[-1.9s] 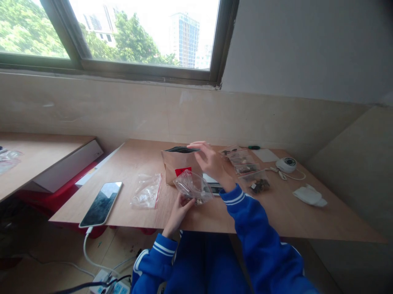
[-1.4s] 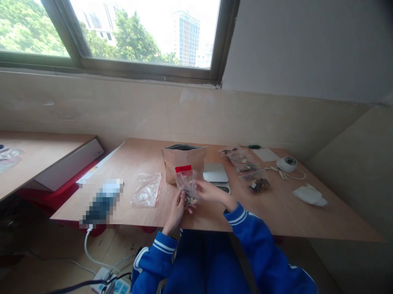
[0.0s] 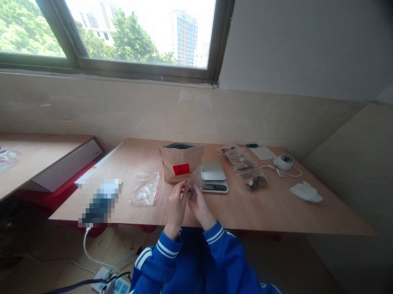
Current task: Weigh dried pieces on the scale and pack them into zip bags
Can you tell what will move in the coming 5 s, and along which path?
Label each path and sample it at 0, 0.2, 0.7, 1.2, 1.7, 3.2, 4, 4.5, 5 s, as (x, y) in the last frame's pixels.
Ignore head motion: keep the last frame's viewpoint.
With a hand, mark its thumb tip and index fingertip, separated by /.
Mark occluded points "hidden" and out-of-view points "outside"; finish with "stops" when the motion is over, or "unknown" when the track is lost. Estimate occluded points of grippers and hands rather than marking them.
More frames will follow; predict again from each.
clear zip bag (first): (194, 185) (194, 186) (190, 185) (188, 181) (137, 182) (148, 183) stops
small dark dried piece: hidden hidden hidden hidden (193, 195) (193, 195) (193, 196) (186, 175) (173, 139)
small dark dried piece: hidden hidden hidden hidden (198, 192) (198, 192) (197, 192) (197, 192) (184, 137)
left hand: (188, 188)/(189, 183) (189, 189)/(189, 189) (186, 190)/(183, 183) (184, 192)/(179, 190) (139, 195)/(128, 192) (156, 189)/(154, 181) (194, 198)/(197, 198) (189, 194)/(191, 195) (171, 142)/(171, 141)
right hand: (192, 184)/(191, 183) (191, 183)/(189, 183) (190, 184)/(187, 184) (189, 185)/(188, 185) (202, 152)/(199, 156) (176, 146)/(177, 148) (199, 198)/(196, 198) (201, 191)/(196, 191) (186, 138)/(182, 138)

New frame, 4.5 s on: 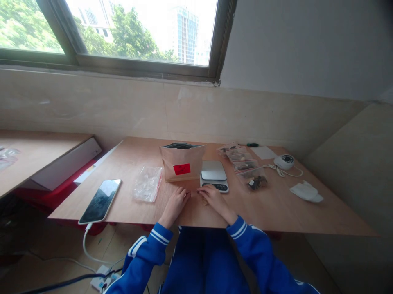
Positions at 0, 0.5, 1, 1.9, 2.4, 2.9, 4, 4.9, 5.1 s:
clear zip bag (second): (254, 179) (254, 179) (254, 179) (254, 179) (254, 179) (254, 179) (228, 200) (198, 205) (198, 209)
small curled brown dried piece: (202, 199) (202, 199) (202, 199) (201, 199) (195, 151) hidden hidden hidden hidden
small dark dried piece: (187, 174) (174, 137) hidden hidden hidden hidden hidden hidden hidden
small dark dried piece: (198, 192) (185, 136) hidden hidden hidden hidden hidden hidden hidden
left hand: (189, 193)/(191, 195) (172, 141)/(171, 140) (176, 144)/(177, 145) (180, 193)/(184, 192) (180, 194)/(185, 193) (179, 195)/(185, 194) (183, 197)/(189, 191) (189, 195)/(194, 202) (197, 197)/(197, 203)
right hand: (201, 190)/(196, 191) (187, 137)/(183, 137) (203, 158)/(195, 157) (205, 200)/(199, 199) (198, 154)/(193, 151) (215, 153)/(208, 149) (241, 191)/(236, 185) (200, 212)/(195, 202) (199, 209)/(197, 202)

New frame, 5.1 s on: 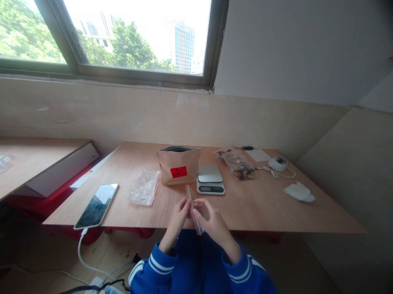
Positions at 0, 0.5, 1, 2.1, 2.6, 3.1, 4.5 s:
clear zip bag (second): (193, 210) (187, 206) (185, 210) (185, 208) (186, 211) (185, 205) (184, 195)
left hand: (193, 199)/(194, 205) (190, 201)/(188, 210) (184, 201)/(184, 212) (185, 202)/(184, 211) (185, 199)/(185, 209) (183, 197)/(183, 207) (188, 203)/(191, 212)
right hand: (195, 210)/(193, 203) (192, 204)/(190, 210) (187, 206)/(186, 213) (187, 202)/(184, 207) (186, 200)/(184, 205) (184, 199)/(184, 204) (196, 181)/(195, 184)

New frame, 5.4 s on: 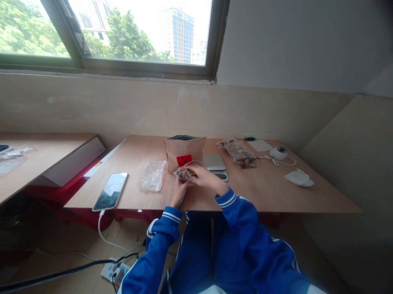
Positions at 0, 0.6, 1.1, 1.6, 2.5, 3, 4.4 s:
bunch of tan dried slices: hidden hidden hidden (188, 161) (184, 140) hidden hidden
left hand: (192, 178)/(188, 170) (191, 177)/(187, 166) (189, 177)/(185, 168) (189, 176)/(184, 166) (189, 176)/(186, 168) (190, 176)/(185, 167) (184, 174)/(182, 168)
right hand: (190, 175)/(182, 170) (182, 178)/(179, 172) (184, 174)/(176, 170) (192, 163)/(184, 158) (187, 141)/(183, 143) (186, 140)/(180, 136) (196, 164)/(194, 159)

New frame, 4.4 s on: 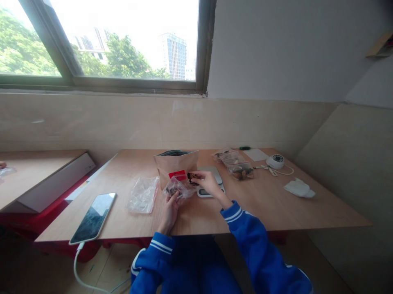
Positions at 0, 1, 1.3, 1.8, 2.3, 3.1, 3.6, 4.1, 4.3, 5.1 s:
bunch of dark dried slices: (193, 177) (178, 157) hidden hidden hidden hidden hidden hidden hidden hidden
bunch of brown dried slices: hidden hidden hidden hidden hidden hidden (192, 180) (183, 149) (180, 147) hidden
left hand: (178, 192)/(176, 185) (180, 192)/(179, 185) (178, 191)/(177, 185) (174, 192)/(178, 185) (180, 193)/(181, 189) (178, 193)/(183, 189) (175, 191)/(180, 186) stops
right hand: (190, 180)/(188, 174) (177, 157)/(168, 154) (178, 160)/(170, 156) (190, 180)/(182, 184) (182, 193)/(172, 189) (187, 196)/(175, 192) (190, 185)/(183, 175) (181, 150)/(179, 149) (176, 148)/(174, 149) (191, 193)/(185, 192)

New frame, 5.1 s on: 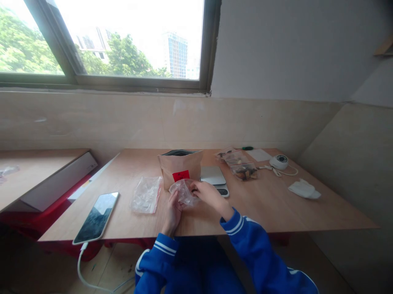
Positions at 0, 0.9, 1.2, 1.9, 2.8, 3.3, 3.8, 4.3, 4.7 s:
clear zip bag (second): (185, 193) (183, 196) (183, 198) (185, 201) (159, 193) (149, 190) (148, 195) stops
clear zip bag of dark dried pieces: (245, 171) (245, 171) (245, 171) (245, 171) (244, 168) (247, 171) (214, 205) (190, 200) (196, 210)
left hand: (178, 190)/(182, 184) (174, 191)/(181, 186) (173, 190)/(178, 191) (170, 194)/(176, 199) unknown
right hand: (194, 193)/(189, 192) (183, 203)/(194, 181) (189, 199)/(191, 202) (195, 200)/(196, 205) (236, 178)/(238, 171) (255, 172)/(253, 171) (224, 189)/(221, 192) (194, 209)/(194, 205) (200, 206)/(197, 209)

